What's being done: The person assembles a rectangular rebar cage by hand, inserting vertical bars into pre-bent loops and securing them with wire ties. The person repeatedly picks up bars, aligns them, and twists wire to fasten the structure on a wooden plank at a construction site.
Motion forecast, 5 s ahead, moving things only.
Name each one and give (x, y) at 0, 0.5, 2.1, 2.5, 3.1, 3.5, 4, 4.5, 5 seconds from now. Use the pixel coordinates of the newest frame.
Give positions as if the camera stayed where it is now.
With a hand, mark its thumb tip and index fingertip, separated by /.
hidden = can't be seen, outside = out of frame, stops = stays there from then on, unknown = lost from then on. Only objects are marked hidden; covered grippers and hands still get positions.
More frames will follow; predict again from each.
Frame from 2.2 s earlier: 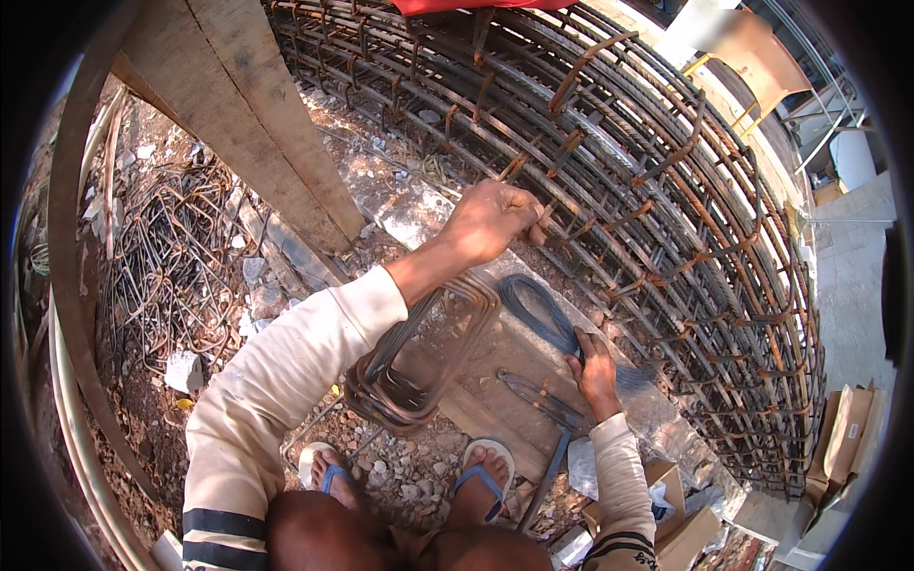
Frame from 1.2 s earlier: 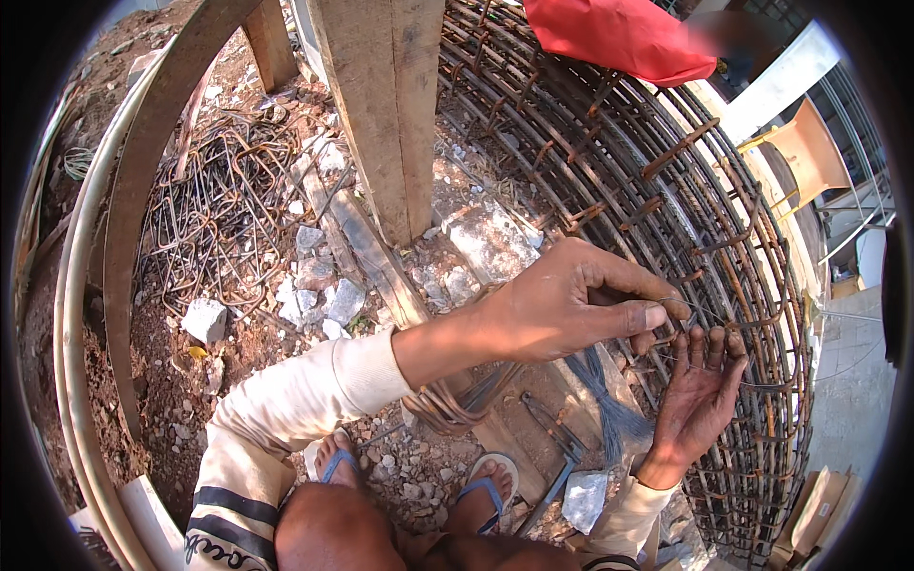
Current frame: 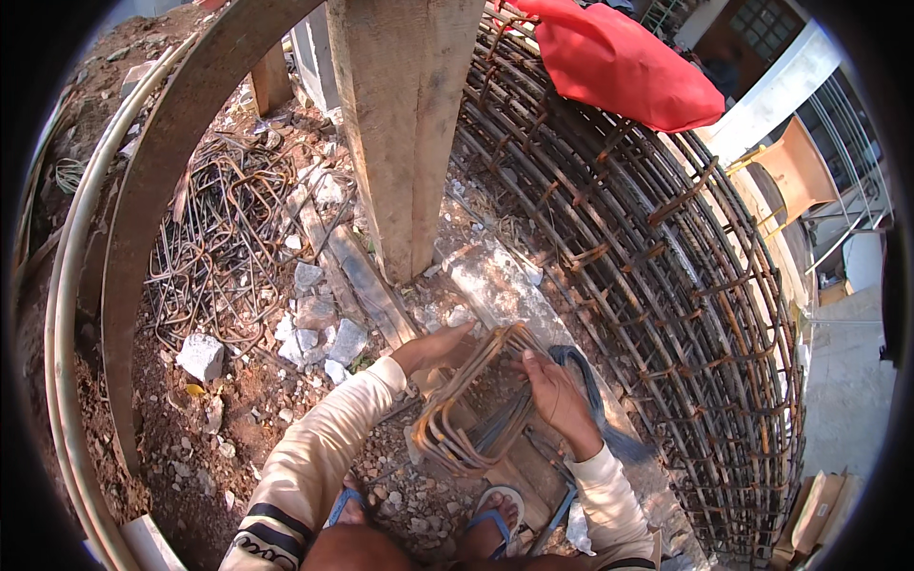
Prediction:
thin piece of tie wire: hidden hidden (463, 400) (464, 396) (474, 401) (480, 399) (466, 411) (442, 423) (439, 437)
left hand: (471, 320)/(477, 341) (480, 326)/(496, 350) (415, 381)/(418, 383) (415, 383)/(423, 396) (423, 394)/(428, 400) (430, 395)/(433, 400) (400, 426)/(419, 426) (427, 452)/(423, 441) (436, 446)/(430, 437)
right hand: (528, 352)/(521, 356) (493, 359)/(510, 358) (521, 411)/(515, 389) (522, 397)/(511, 386) (545, 387)/(533, 379) (566, 375)/(553, 366) (546, 398)/(536, 386) (471, 403)/(455, 390) (465, 460)/(438, 440)

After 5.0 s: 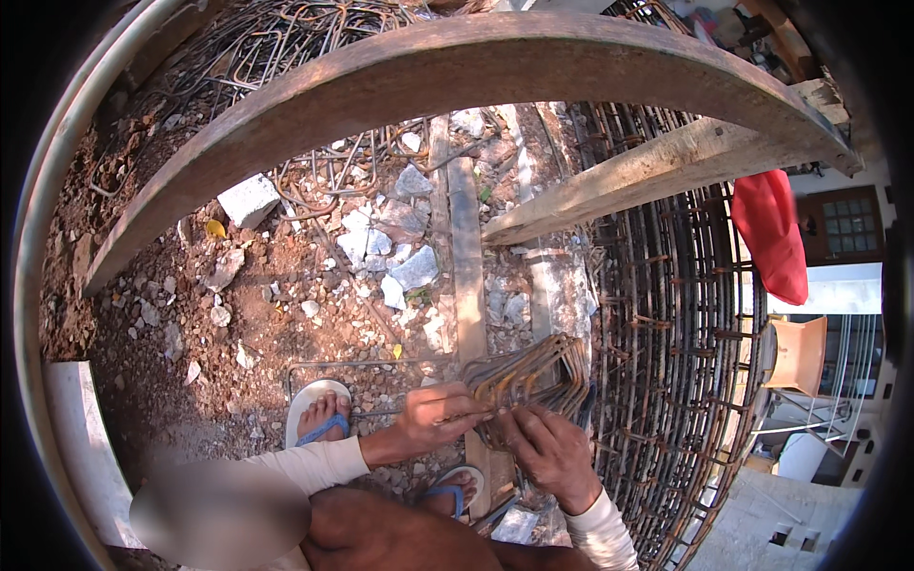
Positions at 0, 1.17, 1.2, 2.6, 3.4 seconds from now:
stack of rectangular rebar loops: (526, 383) (526, 383) (526, 383) (495, 397) (492, 395)
thin piece of tie wire: (496, 411) (513, 420) (514, 413) hidden hidden
left hand: (478, 417)/(484, 407) (495, 419)/(488, 434) (490, 411)/(483, 433) (440, 398)/(434, 402) (434, 399)/(430, 397)
right hand: (514, 442)/(504, 415) (532, 425)/(545, 426) (531, 423)/(546, 425) (616, 402)/(612, 423) (606, 399)/(597, 402)

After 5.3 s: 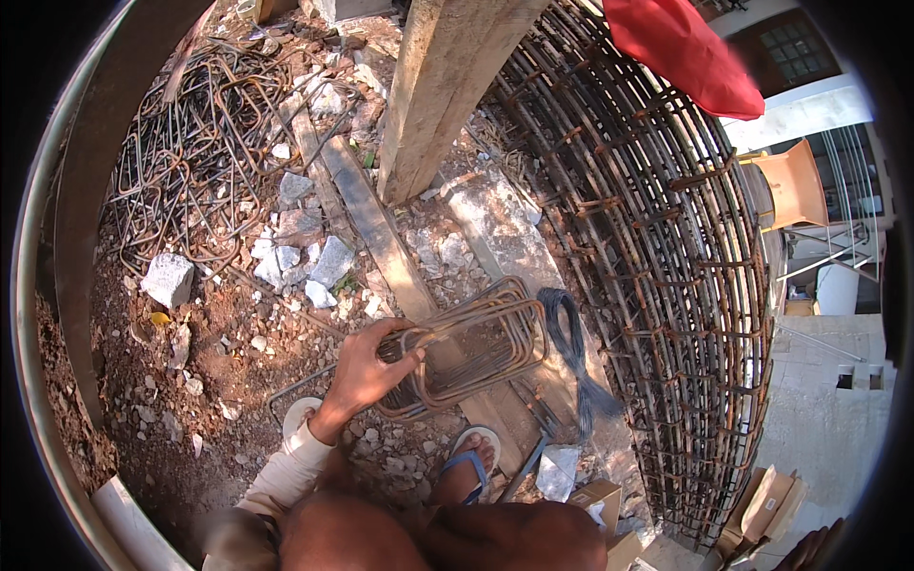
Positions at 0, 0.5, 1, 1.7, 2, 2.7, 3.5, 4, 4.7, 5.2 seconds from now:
stack of rectangular rebar loops: (460, 350) (447, 349) (444, 345) (475, 349) (462, 348) (461, 331) (469, 318) (466, 329) (448, 316) (450, 315)
left hand: (420, 355)/(409, 324) (340, 331)/(356, 323) (345, 348)/(386, 345) (382, 361)/(403, 349) (389, 335)/(408, 336) (480, 399)/(485, 340) (405, 341)/(433, 319) (426, 365)/(439, 330) (423, 335)/(429, 319) (432, 314)/(432, 307)

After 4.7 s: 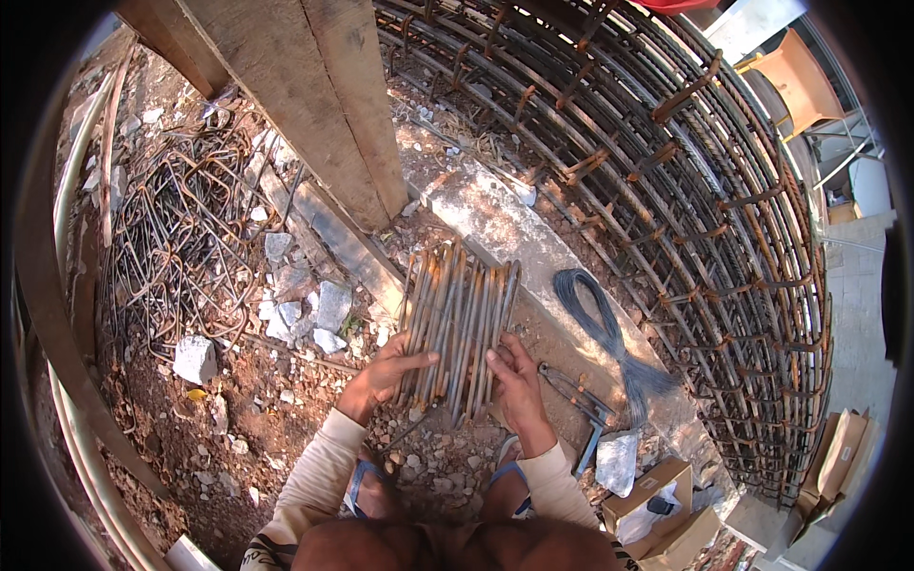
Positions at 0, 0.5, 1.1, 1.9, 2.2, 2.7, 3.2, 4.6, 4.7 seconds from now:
stack of rectangular rebar loops: (457, 331) (460, 330) (454, 334) (478, 322) (473, 321) (482, 307) stops
left hand: (435, 357)/(442, 337) (438, 334)/(442, 324) (436, 350)/(436, 316) (462, 310)/(468, 314) (462, 325)/(463, 315) (467, 313)/(471, 299) (466, 317)/(473, 295) (427, 377)/(444, 323) (415, 394)/(441, 335)
right hand: (494, 348)/(488, 334) (490, 343)/(488, 331) (465, 360)/(457, 342) (494, 345)/(492, 332) (488, 348)/(487, 328) (494, 339)/(499, 313) (516, 336)/(506, 319) (498, 357)/(493, 334) (496, 366)/(498, 335)

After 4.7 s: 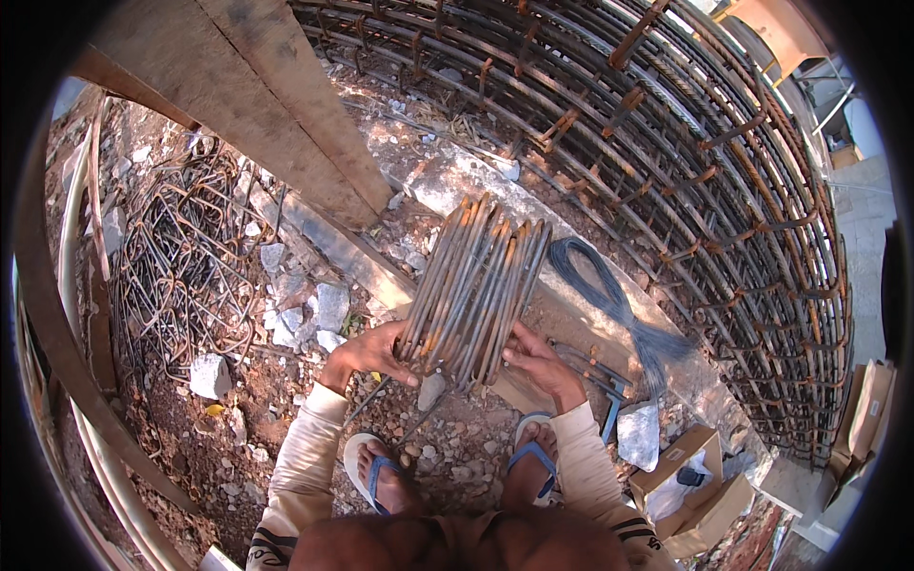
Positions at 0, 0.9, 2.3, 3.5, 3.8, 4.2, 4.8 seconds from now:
left hand: (419, 384)/(440, 322) (430, 375)/(438, 340) (431, 378)/(430, 344) (412, 299)/(429, 291) (412, 295)/(428, 288) (413, 303)/(428, 288) (415, 290)/(428, 281)
right hand: (500, 347)/(500, 316) (487, 380)/(497, 319) (454, 387)/(474, 357) (502, 306)/(504, 286) (516, 301)/(511, 283) (513, 306)/(513, 280) (507, 295)/(496, 288)

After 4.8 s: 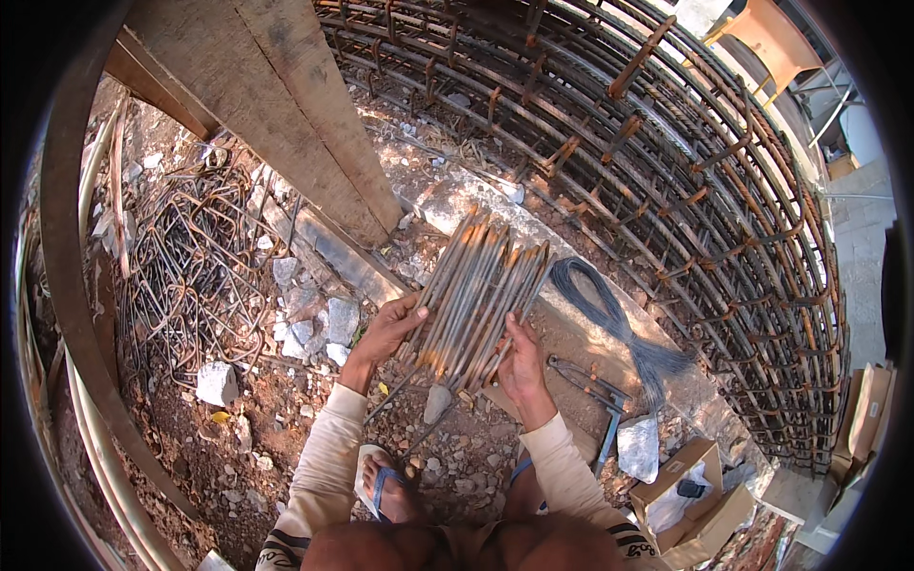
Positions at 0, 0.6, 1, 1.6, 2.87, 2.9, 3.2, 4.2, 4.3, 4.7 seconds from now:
left hand: (424, 306)/(436, 298) (418, 305)/(430, 297) (429, 376)/(420, 326) (413, 366)/(416, 344) (323, 350)/(332, 340) (321, 350)/(331, 341) (336, 354)/(342, 355) (350, 295)/(355, 300) (386, 331)/(388, 332) (482, 395)/(478, 414)
right hand: (512, 312)/(501, 305) (507, 320)/(491, 317) (468, 403)/(484, 359) (460, 390)/(466, 372) (579, 457)/(583, 443) (579, 456)/(583, 443) (605, 453)/(609, 438) (567, 406)/(563, 388) (554, 416)/(549, 397) (515, 467)/(510, 448)

